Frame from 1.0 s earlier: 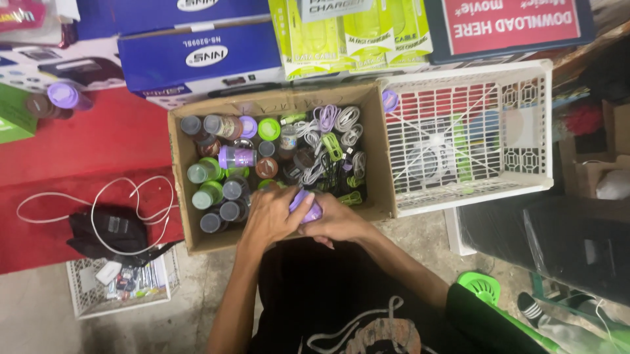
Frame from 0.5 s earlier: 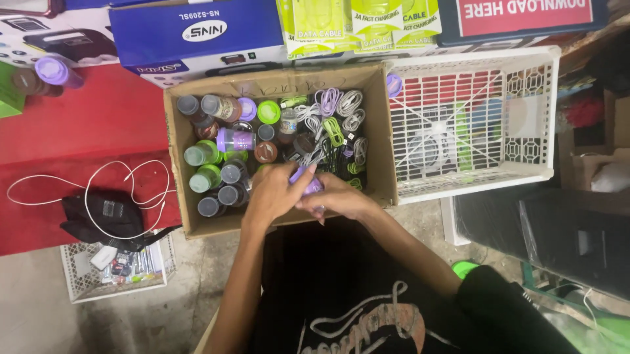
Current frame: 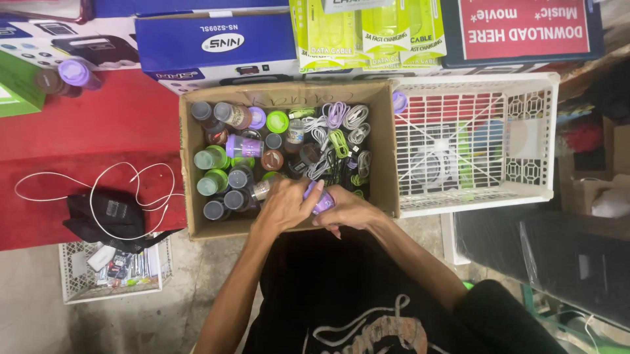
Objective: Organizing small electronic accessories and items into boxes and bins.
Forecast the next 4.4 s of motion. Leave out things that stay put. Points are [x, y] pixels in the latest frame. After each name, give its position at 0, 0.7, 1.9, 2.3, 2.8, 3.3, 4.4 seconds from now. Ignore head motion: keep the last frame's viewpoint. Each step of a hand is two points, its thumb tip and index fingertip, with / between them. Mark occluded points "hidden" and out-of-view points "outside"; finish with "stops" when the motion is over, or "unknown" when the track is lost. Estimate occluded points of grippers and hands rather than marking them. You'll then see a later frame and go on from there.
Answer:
clear plastic jar with purple lid: [319, 199] [324, 201] [284, 189] [278, 195] [279, 202] [280, 196] [314, 208]
coiled purple charging cable: [336, 114] [336, 114] [336, 114] [332, 113] [329, 112] [325, 110] [329, 168]
left hand: [321, 184]/[309, 191] [323, 189]/[310, 196] [269, 168]/[284, 168] [262, 171]/[282, 168] [263, 177]/[284, 174] [268, 172]/[284, 170] [315, 181]/[316, 178]
right hand: [316, 222]/[324, 221] [321, 225]/[324, 223] [297, 207]/[298, 175] [344, 132]/[310, 119] [330, 115]/[332, 115] [320, 113]/[317, 111] [340, 154]/[315, 148]

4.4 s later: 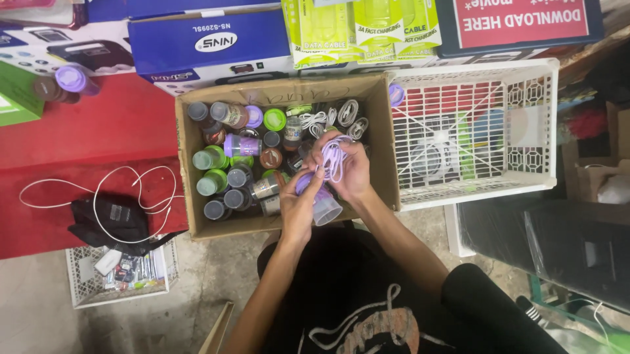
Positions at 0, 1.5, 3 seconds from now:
clear plastic jar with purple lid: [319, 201] [324, 190] [306, 172]
coiled purple charging cable: [334, 159] [347, 156] [340, 168]
left hand: [320, 173]/[321, 171] [329, 170]/[324, 156] [279, 153]/[297, 152]
right hand: [344, 145]/[319, 140] [353, 123]/[347, 140] [361, 139]/[345, 160]

